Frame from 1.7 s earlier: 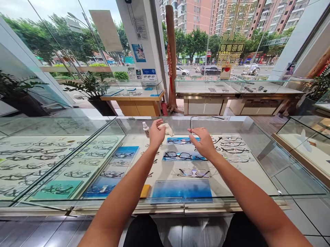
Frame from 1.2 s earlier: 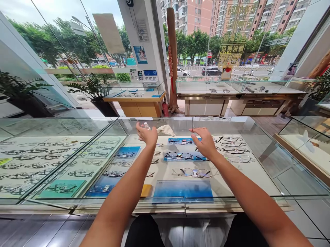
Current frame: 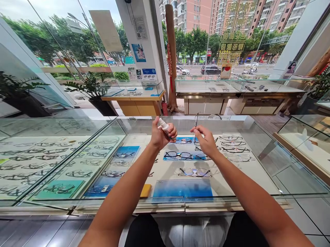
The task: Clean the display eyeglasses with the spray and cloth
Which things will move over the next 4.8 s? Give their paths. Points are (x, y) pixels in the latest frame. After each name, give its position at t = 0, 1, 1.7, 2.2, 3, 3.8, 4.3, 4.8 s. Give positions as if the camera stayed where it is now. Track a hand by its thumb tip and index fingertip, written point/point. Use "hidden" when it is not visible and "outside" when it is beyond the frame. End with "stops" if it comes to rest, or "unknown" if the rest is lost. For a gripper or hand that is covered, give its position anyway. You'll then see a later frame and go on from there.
small white spray bottle: (165, 128) (183, 137) (136, 126) (136, 128) stops
beige cleaning cloth: (165, 129) (165, 129) (165, 129) (165, 129) (167, 129) (168, 127) (168, 124) (176, 131)
left hand: (156, 112)/(168, 132) (188, 133)/(183, 141) (144, 129)/(139, 126) (145, 133)/(137, 128) (169, 128)/(170, 124) unknown

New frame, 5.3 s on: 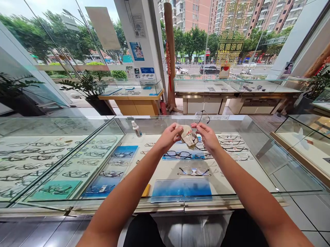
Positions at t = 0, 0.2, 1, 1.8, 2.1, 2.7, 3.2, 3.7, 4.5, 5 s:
beige cleaning cloth: (188, 136) (190, 136) (191, 143) (191, 143) (192, 142) (194, 141) (193, 142) (193, 141) (184, 132) (185, 131)
thin dark-framed eyeglasses: (199, 126) (198, 128) (196, 127) (195, 129) (195, 127) (196, 128) (194, 128) (196, 128) (190, 133) (191, 133)
left hand: (185, 126)/(178, 131) (186, 128)/(179, 132) (194, 134)/(192, 136) (198, 143)/(196, 140) (198, 136)/(195, 136) (194, 138)/(196, 138) (200, 144)/(194, 141) (191, 131)/(195, 136) (183, 124)/(187, 130) (184, 126)/(187, 130)
right hand: (195, 125)/(192, 128) (195, 126)/(192, 129) (194, 128)/(189, 131) (193, 128)/(191, 132) (193, 129)/(195, 133) (194, 128)/(195, 131) (192, 129)/(192, 133) (195, 127)/(196, 131) (189, 135)/(190, 138) (189, 135)/(189, 137)

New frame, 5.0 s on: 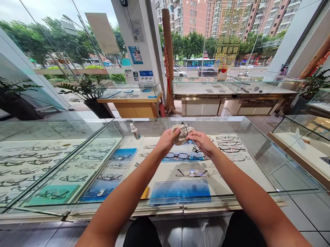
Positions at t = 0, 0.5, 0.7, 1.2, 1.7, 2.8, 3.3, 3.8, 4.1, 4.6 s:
left hand: (181, 128)/(184, 132) (185, 133)/(186, 131) (187, 135)/(187, 130) (187, 135)/(186, 130) (188, 135)/(185, 131) (182, 128)/(181, 135) (185, 132)/(179, 133) (183, 129)/(186, 131) (184, 130)/(186, 130) (188, 134)/(184, 135)
right hand: (186, 137)/(187, 139) (188, 136)/(188, 138) (187, 136)/(188, 138) (186, 137)/(186, 139) (186, 137)/(186, 140) (182, 142)/(184, 145) (181, 143)/(183, 146) (184, 137)/(184, 140) (185, 136)/(184, 140) (184, 139)/(185, 143)

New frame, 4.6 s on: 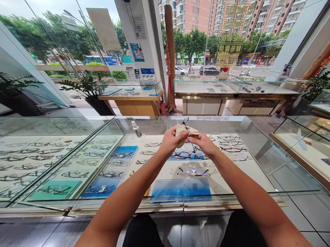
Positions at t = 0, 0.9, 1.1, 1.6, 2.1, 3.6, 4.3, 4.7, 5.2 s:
beige cleaning cloth: (184, 133) (185, 132) (184, 132) (184, 133) (169, 125) hidden hidden hidden hidden
thin dark-framed eyeglasses: (189, 134) (189, 136) (189, 135) (189, 135) (199, 127) (196, 130) (194, 91) stops
left hand: (191, 133)/(186, 134) (188, 131)/(187, 129) (191, 134)/(187, 129) (180, 123)/(184, 130) (163, 115)/(165, 115) (192, 134)/(187, 118) (188, 96)/(171, 79) (186, 99)/(168, 83) (184, 99)/(169, 82)
right hand: (187, 137)/(187, 142) (189, 135)/(188, 140) (189, 135)/(188, 140) (186, 137)/(186, 140) (198, 126)/(197, 130) (196, 132)/(197, 138) (203, 106)/(212, 84) (201, 100)/(209, 87) (204, 99)/(212, 84)

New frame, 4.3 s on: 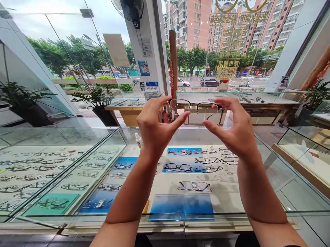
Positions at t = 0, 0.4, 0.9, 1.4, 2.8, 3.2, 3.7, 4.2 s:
left hand: (189, 113)/(174, 99) (187, 115)/(172, 101) (186, 116)/(172, 101) (187, 117)/(174, 102) (187, 117)/(173, 102) (185, 119)/(172, 103) stops
right hand: (203, 122)/(211, 102) (201, 116)/(209, 104) (204, 116)/(211, 102) (208, 116)/(216, 102) (215, 118)/(218, 103) stops

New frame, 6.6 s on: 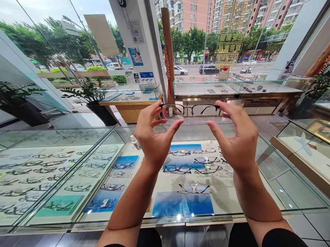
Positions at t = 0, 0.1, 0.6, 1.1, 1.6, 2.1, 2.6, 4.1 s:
thin dark-framed eyeglasses: (189, 110) (189, 110) (189, 110) (190, 113) (193, 115) (193, 114) (188, 117) (208, 129)
left hand: (184, 119)/(162, 102) (183, 119)/(161, 101) (184, 121)/(159, 102) (184, 123)/(159, 106) (187, 125)/(164, 106) (188, 125)/(166, 103) (186, 128)/(164, 100) unknown
right hand: (210, 122)/(212, 102) (209, 122)/(211, 102) (208, 122)/(211, 103) (221, 115)/(215, 106) (224, 115)/(216, 111) (224, 114)/(216, 112) (214, 118)/(207, 117) (208, 134)/(205, 139)

